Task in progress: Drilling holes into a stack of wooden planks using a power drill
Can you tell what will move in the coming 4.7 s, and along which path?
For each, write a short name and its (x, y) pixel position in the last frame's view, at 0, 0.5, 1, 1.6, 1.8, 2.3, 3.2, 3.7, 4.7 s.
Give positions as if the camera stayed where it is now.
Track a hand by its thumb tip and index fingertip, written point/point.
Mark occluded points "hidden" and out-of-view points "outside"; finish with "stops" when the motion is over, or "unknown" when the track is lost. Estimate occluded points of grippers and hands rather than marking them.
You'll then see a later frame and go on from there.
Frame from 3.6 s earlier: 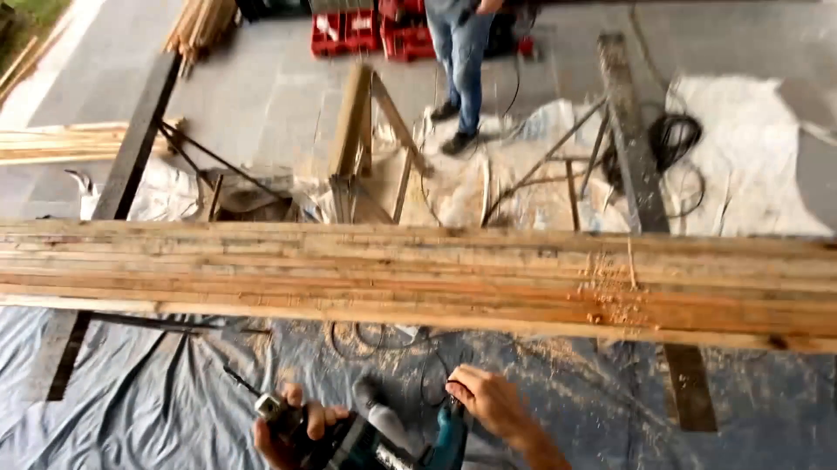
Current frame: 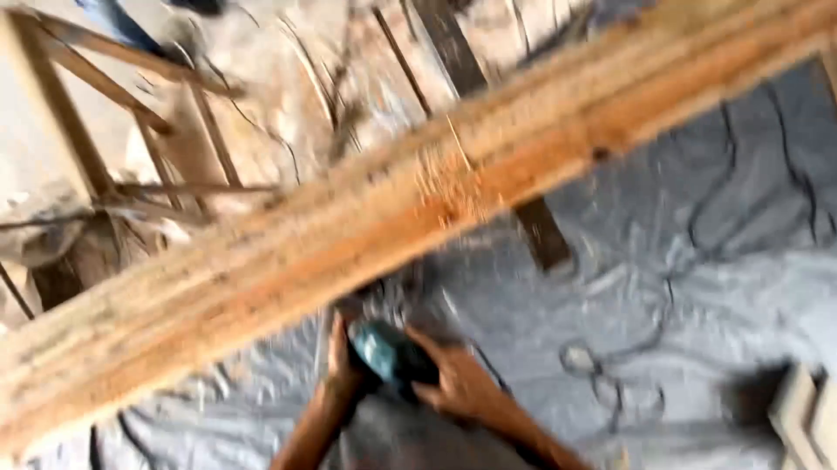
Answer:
teal corded power drill: (382, 352) (447, 330) (516, 357) (513, 370) (512, 358) (490, 340) (416, 366) (332, 417) (281, 412)
left hand: (349, 304)/(373, 307) (408, 329)/(408, 337) (482, 254)/(445, 260) (468, 277)/(454, 287) (444, 298)/(440, 290) (404, 297)/(351, 280) (325, 353)/(311, 324) (272, 362)/(267, 337) (281, 361)/(259, 331)
right hand: (418, 380)/(410, 321) (464, 369)/(470, 322) (532, 392)/(538, 349) (527, 390)/(525, 364) (526, 378)/(523, 349) (503, 355)/(502, 332) (425, 397)/(439, 346) (329, 452)/(359, 386) (276, 454)/(305, 388)

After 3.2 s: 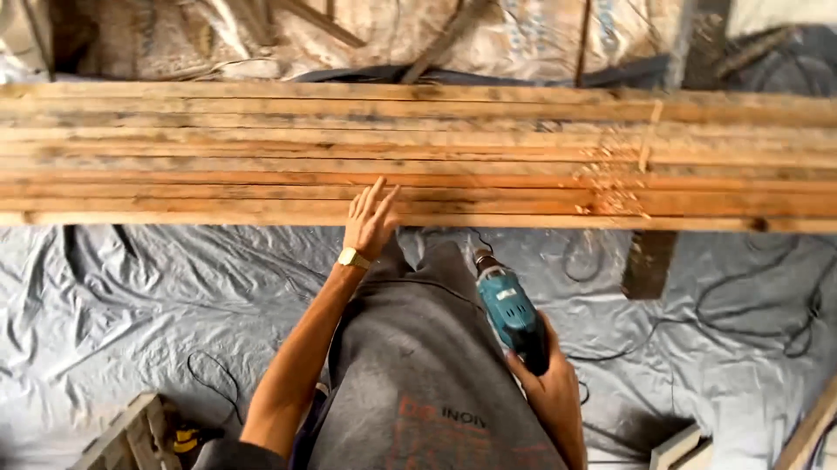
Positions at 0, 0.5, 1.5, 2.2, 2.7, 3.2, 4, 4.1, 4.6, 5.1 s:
teal corded power drill: (510, 313) (414, 315) (369, 284) (367, 260) (364, 254) (362, 242) (428, 268) (427, 255) (367, 227) (373, 233)
left hand: (389, 221)/(397, 189) (340, 202)/(355, 178) (354, 209)/(343, 163) (339, 167)/(324, 140) (329, 163)/(319, 139) (330, 167)/(319, 142) (345, 162)/(326, 134) (345, 162)/(324, 133) (336, 162)/(320, 133) (336, 159)/(318, 132)
right hand: (511, 351)/(540, 308) (410, 354)/(452, 302) (361, 329)/(404, 275) (358, 298)/(401, 239) (359, 293)/(393, 229) (367, 288)/(385, 224) (440, 323)/(469, 244) (439, 316)/(462, 234) (354, 278)/(410, 205) (373, 268)/(403, 202)

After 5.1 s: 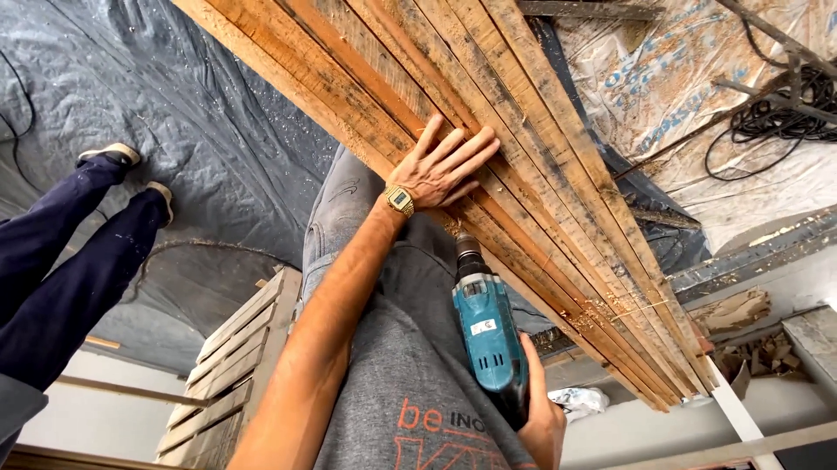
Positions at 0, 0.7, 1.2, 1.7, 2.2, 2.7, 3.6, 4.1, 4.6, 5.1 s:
teal corded power drill: (487, 332) (471, 294) (488, 352) (515, 334) (501, 324) (485, 291) (527, 328) (521, 318) (509, 306) (515, 303)
right hand: (482, 389)/(533, 334) (471, 353)/(504, 302) (508, 411)/(536, 348) (522, 401)/(561, 345) (505, 383)/(552, 326) (480, 354)/(525, 297) (521, 400)/(573, 347) (522, 384)/(568, 326) (506, 365)/(555, 305) (514, 360)/(552, 297)

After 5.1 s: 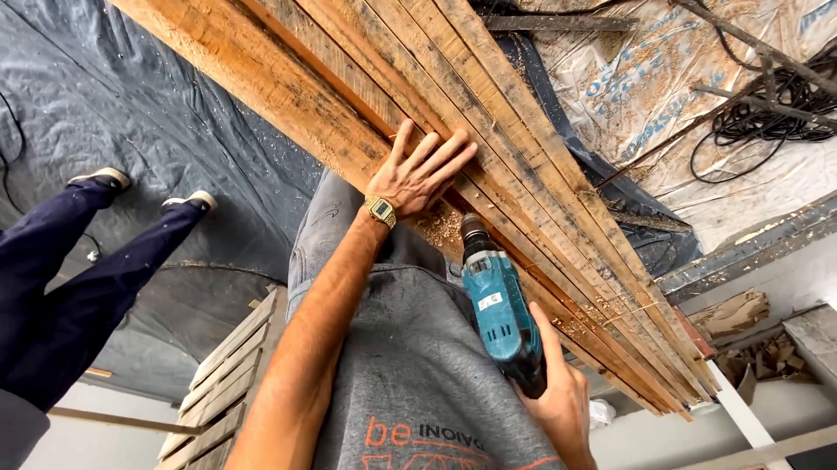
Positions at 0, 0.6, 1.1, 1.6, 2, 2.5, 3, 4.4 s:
teal corded power drill: (500, 309) (493, 289) (487, 314) (526, 355) (526, 327) (525, 323) (517, 319) (527, 348)
left hand: (454, 178)/(475, 150) (458, 175)/(475, 146) (495, 161)/(516, 121) (497, 162)/(517, 121) (498, 160)/(518, 119) (487, 150)/(524, 131) (501, 165)/(523, 129) (497, 164)/(522, 126)
right hand: (500, 369)/(537, 302) (512, 353)/(526, 281) (491, 369)/(519, 307) (527, 430)/(576, 369) (529, 397)/(573, 337) (533, 392)/(572, 327) (519, 383)/(559, 315) (533, 414)/(572, 347)

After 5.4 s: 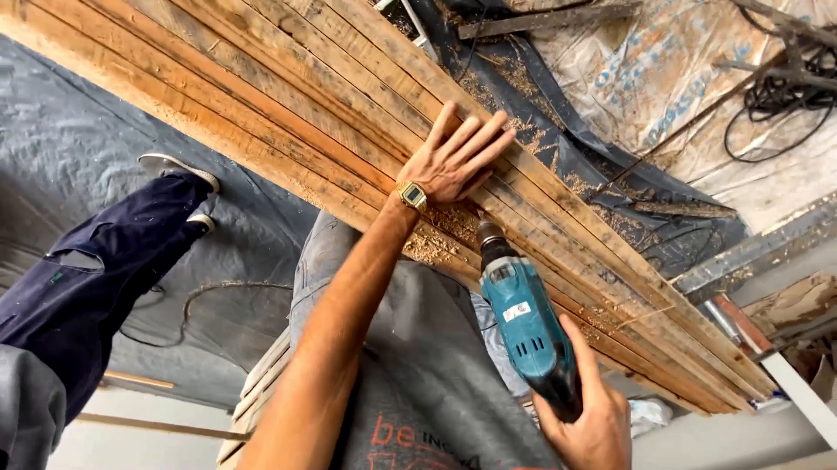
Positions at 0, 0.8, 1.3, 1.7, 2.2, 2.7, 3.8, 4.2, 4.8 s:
teal corded power drill: (523, 321) (513, 312) (509, 305) (499, 289) (507, 324) (551, 333) (513, 319) (527, 314) (509, 287)
left hand: (494, 170)/(514, 130) (486, 159)/(514, 128) (476, 156)/(513, 129) (487, 163)/(510, 129) (495, 175)/(514, 130) (494, 169)/(514, 131) (474, 153)/(512, 130) (469, 153)/(509, 130) (492, 167)/(510, 127)
right hand: (541, 392)/(567, 317) (535, 385)/(559, 305) (521, 371)/(548, 297) (523, 362)/(530, 282) (526, 405)/(552, 329) (555, 408)/(603, 337) (516, 401)/(554, 321) (542, 384)/(574, 313) (521, 357)/(543, 279)

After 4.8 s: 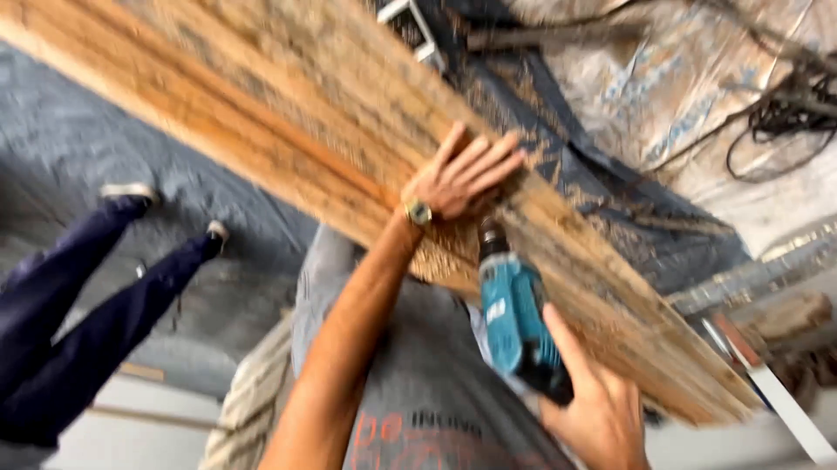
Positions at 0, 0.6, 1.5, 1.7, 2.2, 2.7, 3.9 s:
teal corded power drill: (513, 316) (521, 350) (563, 349) (564, 348) (565, 346) (545, 346) (531, 314)
left hand: (500, 193)/(520, 156) (499, 192)/(524, 160) (511, 174)/(515, 144) (515, 165)/(518, 144) (524, 169)/(514, 152) (527, 167)/(513, 152) (494, 171)/(515, 148)
right hand: (523, 388)/(547, 309) (544, 438)/(568, 361) (569, 431)/(615, 365) (579, 424)/(618, 349) (583, 416)/(612, 345) (567, 425)/(590, 340) (558, 394)/(574, 313)

